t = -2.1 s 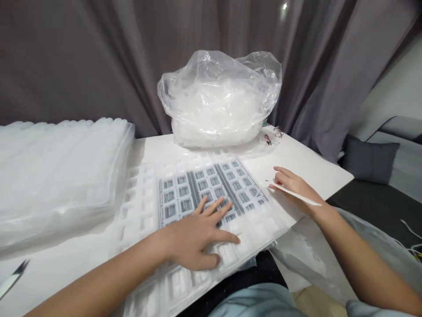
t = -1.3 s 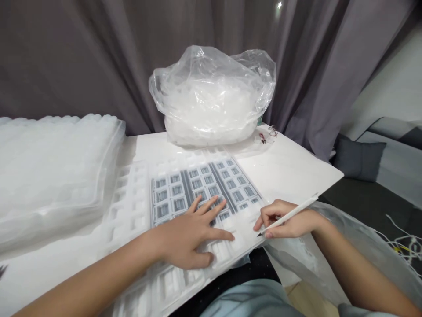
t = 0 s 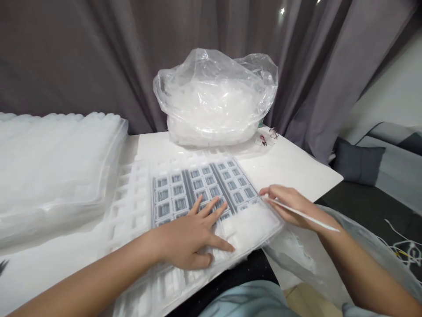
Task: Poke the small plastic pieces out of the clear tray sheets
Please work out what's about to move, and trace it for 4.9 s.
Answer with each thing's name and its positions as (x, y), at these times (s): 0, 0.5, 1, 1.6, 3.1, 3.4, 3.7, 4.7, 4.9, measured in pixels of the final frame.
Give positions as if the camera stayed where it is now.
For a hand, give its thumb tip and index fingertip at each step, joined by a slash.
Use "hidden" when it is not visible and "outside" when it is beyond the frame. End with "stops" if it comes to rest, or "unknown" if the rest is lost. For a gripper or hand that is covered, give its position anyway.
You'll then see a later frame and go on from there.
white pointed poking tool: (300, 214) (279, 233) (266, 225) (291, 228) (237, 175) (234, 172) (222, 169) (215, 151) (216, 152)
left hand: (207, 258)/(236, 251) (228, 260)/(230, 212) (231, 266)/(229, 202) (230, 273)/(230, 203) (212, 251)/(225, 225) (207, 239)/(219, 209) (200, 239)/(214, 206) (190, 230)/(210, 209) (194, 222)/(209, 207)
right hand: (269, 200)/(267, 201) (254, 250)/(263, 242) (246, 258)/(257, 244) (262, 200)/(259, 202) (223, 195)/(226, 192) (218, 188)/(220, 186) (208, 186)/(214, 183) (199, 168)/(205, 167) (198, 165)/(205, 165)

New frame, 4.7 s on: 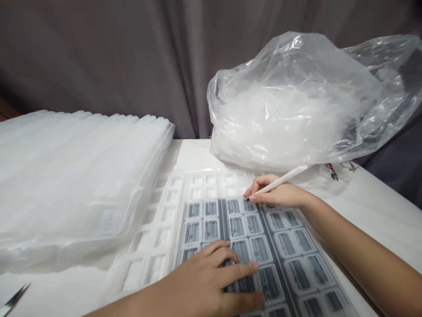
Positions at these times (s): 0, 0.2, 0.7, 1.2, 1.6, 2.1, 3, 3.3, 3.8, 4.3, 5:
white pointed poking tool: (277, 182) (277, 183) (269, 174) (263, 172) (261, 174) (267, 182) (369, 227) (319, 233) (285, 203) (260, 183) (252, 174)
left hand: outside/(271, 306) outside/(271, 305) outside/(270, 305) outside/(266, 305) outside/(265, 305) outside/(266, 306) outside/(265, 302) outside/(273, 283) outside/(274, 305) outside/(265, 304) outside/(265, 305)
right hand: (250, 202)/(258, 200) (249, 196)/(257, 196) (244, 184)/(250, 184) (244, 182)/(250, 182) (241, 182)/(247, 183) (244, 180)/(245, 183) (334, 211)/(342, 216) (289, 216)/(290, 218) (254, 199)/(258, 199) (236, 180)/(239, 182) (229, 183)/(241, 186)

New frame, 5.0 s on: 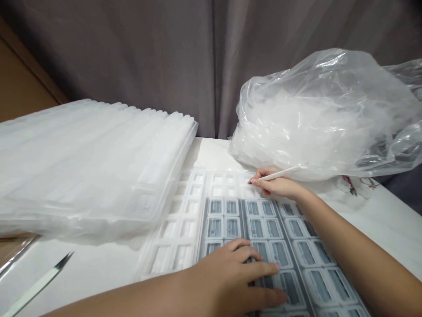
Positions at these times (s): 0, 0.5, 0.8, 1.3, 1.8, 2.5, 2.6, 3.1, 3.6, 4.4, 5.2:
white pointed poking tool: (274, 175) (275, 197) (307, 204) (280, 188) (294, 211) (307, 230) (308, 235) (320, 263) outside outside outside
left hand: outside/(289, 300) (263, 303)/(265, 238) (266, 306)/(266, 238) unknown
right hand: (251, 181)/(261, 186) (262, 175)/(258, 176) (316, 191)/(309, 188) (252, 197)/(263, 198) (290, 189)/(284, 188) (269, 234)/(277, 238) (271, 242)/(277, 245) (280, 278)/(287, 282) outside outside outside

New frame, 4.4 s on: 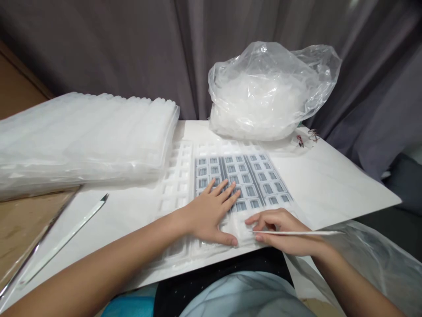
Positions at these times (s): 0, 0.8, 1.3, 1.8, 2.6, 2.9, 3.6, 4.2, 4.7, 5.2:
white pointed poking tool: (295, 233) (290, 233) (288, 232) (309, 224) (255, 209) (252, 209) (281, 185) (236, 169) (242, 178) (226, 163)
right hand: (255, 236)/(259, 238) (257, 244)/(263, 244) (257, 244)/(263, 244) (287, 194)/(281, 193) (225, 221)/(233, 226) (224, 223)/(228, 226) (264, 181)/(270, 186) (214, 186)/(220, 187) (219, 172)/(222, 178) (212, 177)/(219, 177)

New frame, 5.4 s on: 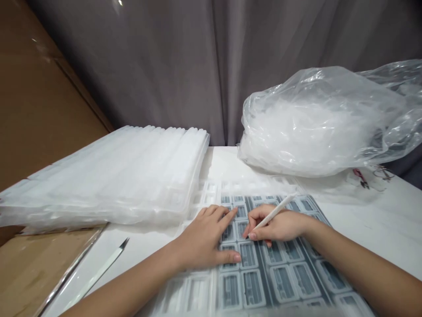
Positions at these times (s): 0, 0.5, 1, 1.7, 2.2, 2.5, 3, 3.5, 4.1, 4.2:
white pointed poking tool: (270, 216) (288, 249) (281, 238) (273, 223) (272, 190) (257, 184) (258, 187) (277, 179) (254, 172) (255, 171)
right hand: (247, 240)/(256, 236) (253, 226)/(254, 231) unknown

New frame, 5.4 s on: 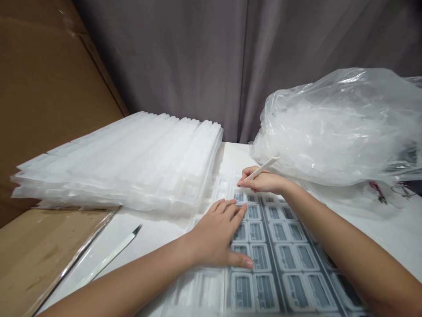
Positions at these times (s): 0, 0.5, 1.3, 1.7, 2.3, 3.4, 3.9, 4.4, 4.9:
white pointed poking tool: (258, 171) (269, 175) (266, 187) (266, 198) (282, 217) (276, 230) (326, 208) (284, 245) (293, 290)
left hand: (257, 271)/(249, 207) (257, 272)/(248, 206) (252, 263)/(250, 217) (241, 236)/(233, 192) (243, 236)/(234, 194) (244, 262)/(240, 198) (244, 262)/(240, 198) (240, 287)/(248, 209) (240, 289)/(248, 209)
right hand: (239, 184)/(247, 186) (282, 174)/(275, 172) (241, 200)/(249, 203) (242, 217)/(251, 216) (272, 190)/(271, 192) (252, 245)/(260, 248) (285, 201)/(291, 207) (251, 273)/(261, 271) (257, 254)/(262, 262)

